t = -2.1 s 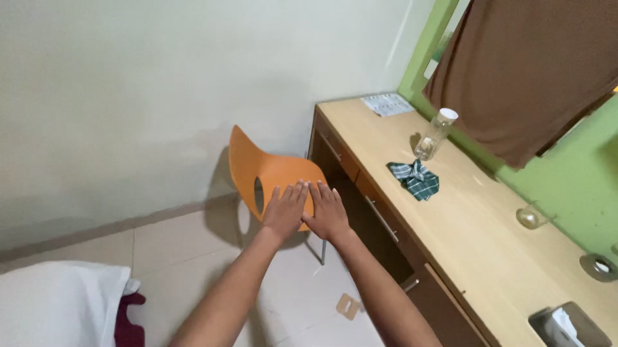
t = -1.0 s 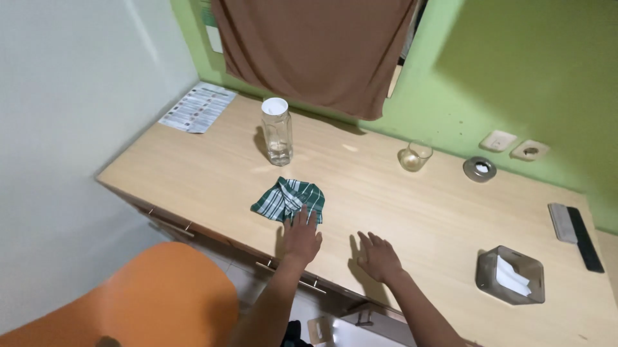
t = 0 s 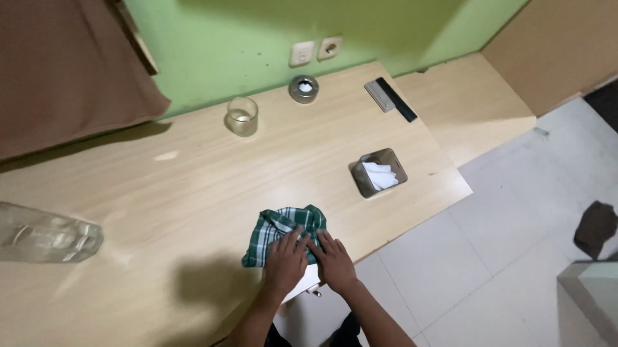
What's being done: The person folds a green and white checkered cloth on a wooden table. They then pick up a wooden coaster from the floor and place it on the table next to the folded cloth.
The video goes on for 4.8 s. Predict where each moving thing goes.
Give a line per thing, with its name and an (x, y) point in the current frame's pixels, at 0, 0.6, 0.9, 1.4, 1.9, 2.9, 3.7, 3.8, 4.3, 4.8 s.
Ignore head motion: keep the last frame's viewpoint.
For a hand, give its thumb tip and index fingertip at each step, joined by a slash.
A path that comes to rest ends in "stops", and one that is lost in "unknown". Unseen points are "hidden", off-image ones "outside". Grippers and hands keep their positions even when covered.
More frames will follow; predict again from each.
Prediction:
green and white checkered cloth: (284, 233) (300, 224) (300, 225) (283, 215) (285, 204) (294, 202) (296, 202) (297, 202) (300, 201) (327, 213)
left hand: (306, 256)/(308, 237) (317, 238)/(314, 219) (322, 241)/(317, 219) (310, 238)/(298, 210) (305, 232)/(301, 205) (314, 228)/(312, 205) (314, 228)/(313, 205) (314, 226)/(313, 205) (315, 229)/(316, 201) (361, 192)/(361, 188)
right hand: (322, 260)/(311, 239) (329, 252)/(319, 227) (331, 242)/(318, 220) (305, 229)/(308, 217) (312, 218)/(314, 214) (315, 220)/(320, 214) (316, 220)/(321, 215) (316, 220)/(322, 215) (321, 213)/(325, 213) (372, 196)/(375, 193)

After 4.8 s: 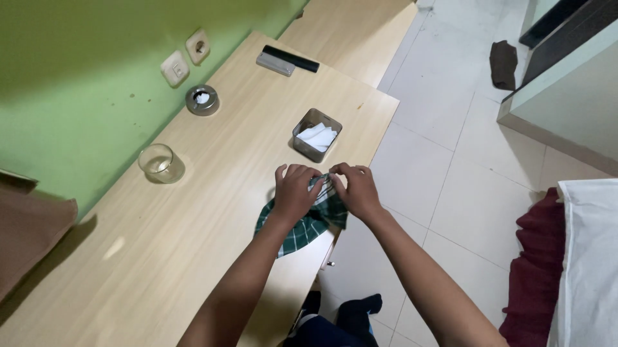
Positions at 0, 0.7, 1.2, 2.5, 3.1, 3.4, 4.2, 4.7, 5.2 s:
green and white checkered cloth: (304, 220) (381, 184) (471, 214) (427, 246) (418, 251) (422, 242) (432, 220) (420, 232) (399, 261)
left hand: (321, 181)/(318, 176) (394, 154)/(391, 148) (420, 172)/(422, 163) (470, 227)/(465, 211) (465, 208)/(465, 204) (437, 211)/(427, 190) (396, 176)/(389, 175) (413, 196)/(406, 195) (431, 218)/(430, 213)
right hand: (331, 178)/(333, 173) (491, 146)/(493, 139) (568, 194)/(571, 187) (473, 207)/(470, 209) (473, 211)/(472, 203) (481, 213)/(478, 212) (525, 233)/(522, 235) (468, 230)/(467, 232) (437, 225)/(435, 225)

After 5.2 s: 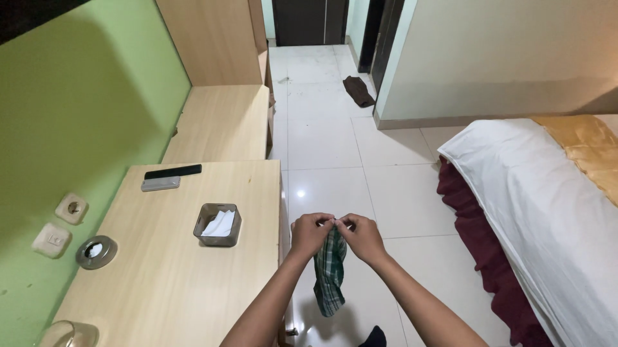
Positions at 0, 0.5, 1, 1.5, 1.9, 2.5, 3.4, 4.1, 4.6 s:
green and white checkered cloth: (330, 268) (326, 253) (322, 250) (324, 249) (330, 252) (315, 234) (321, 237) (339, 232) (346, 254)
left hand: (332, 221)/(331, 217) (330, 221)/(325, 219) (328, 218)/(325, 204) (323, 219)/(326, 209) (324, 215)/(327, 212) (285, 196)/(287, 195) (272, 187)/(274, 182) (297, 200)/(299, 196) (334, 236)/(332, 231)
right hand: (337, 223)/(339, 224) (333, 223)/(335, 223) (333, 223)/(327, 213) (337, 217)/(337, 209) (346, 226)/(344, 214) (365, 236)/(358, 234) (348, 224)/(352, 224) (383, 201)/(382, 204) (361, 232)/(360, 228)

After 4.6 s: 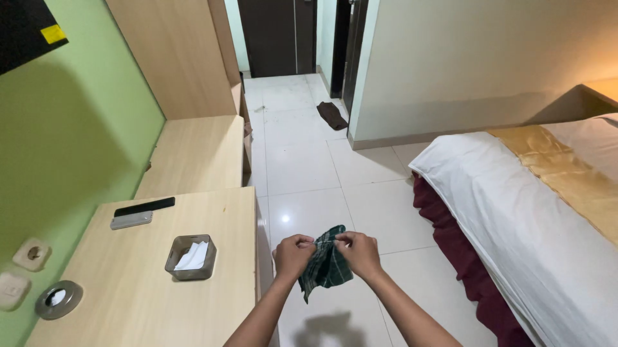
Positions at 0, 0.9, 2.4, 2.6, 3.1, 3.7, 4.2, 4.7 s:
green and white checkered cloth: (324, 264) (320, 258) (318, 230) (317, 235) (317, 243) (257, 233) (222, 267) (225, 295)
left hand: (313, 247)/(311, 242) (324, 245)/(319, 234) (300, 201)/(304, 195) (303, 203)/(308, 200) (300, 204)/(304, 200) (225, 183)/(226, 177) (177, 233)/(180, 225) outside
right hand: (338, 241)/(337, 237) (331, 240)/(326, 213) (335, 205)/(333, 202) (335, 204)/(335, 202) (333, 208)/(334, 208) (262, 186)/(265, 182) (212, 234)/(217, 229) outside

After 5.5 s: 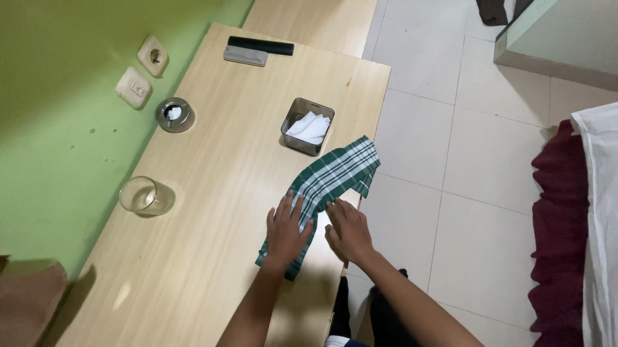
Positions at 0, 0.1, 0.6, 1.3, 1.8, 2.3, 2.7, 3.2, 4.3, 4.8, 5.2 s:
green and white checkered cloth: (317, 195) (316, 194) (325, 207) (323, 207) (322, 205) (324, 204) (324, 204) (332, 198) (324, 177) (332, 156) (330, 148)
left hand: (310, 222)/(300, 198) (315, 226)/(305, 200) (321, 222)/(311, 197) (323, 225)/(316, 198) (323, 224)/(316, 198) (323, 225)/(316, 200) (324, 225)/(318, 198) (302, 239)/(297, 212) (300, 215)/(288, 190) stops
right hand: (328, 229)/(328, 205) (337, 226)/(338, 201) (360, 210)/(366, 186) (374, 170)/(366, 160) (383, 151)/(381, 144) (370, 177)/(364, 158) (323, 199)/(338, 175) (328, 189)/(339, 162) (291, 151)/(309, 124) (318, 177)/(330, 151) (315, 232)/(316, 218)

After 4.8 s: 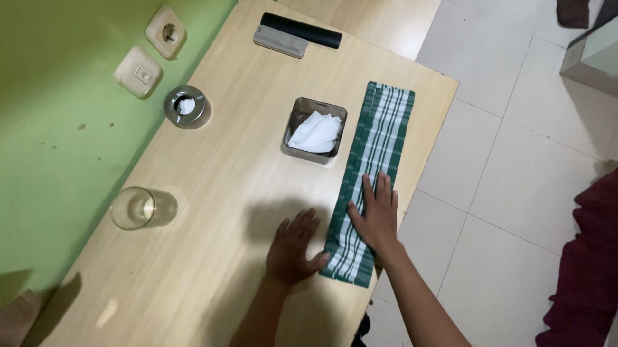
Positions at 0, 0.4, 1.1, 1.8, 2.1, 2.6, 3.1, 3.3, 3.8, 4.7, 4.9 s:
green and white checkered cloth: (369, 183) (370, 176) (364, 178) (365, 180) (364, 174) (360, 172) (363, 172) (363, 171) (364, 173) (364, 177) (366, 179)
left hand: (326, 255)/(316, 219) (326, 251)/(315, 218) (323, 245)/(314, 213) (329, 266)/(328, 237) (327, 263)/(330, 252) (326, 254)/(326, 244) (326, 253)/(325, 244) (328, 255)/(326, 244) (322, 253)/(325, 244) (329, 259)/(327, 248) (335, 256)/(334, 243)
right hand: (349, 205)/(368, 177) (339, 273)/(341, 255) (330, 269)/(332, 259) (330, 270)/(344, 244) (334, 266)/(339, 251) (340, 264)/(342, 251) (339, 265)/(341, 253) (340, 265)/(342, 252) (339, 267)/(347, 250) (358, 264)/(359, 253) (364, 264)/(364, 251)

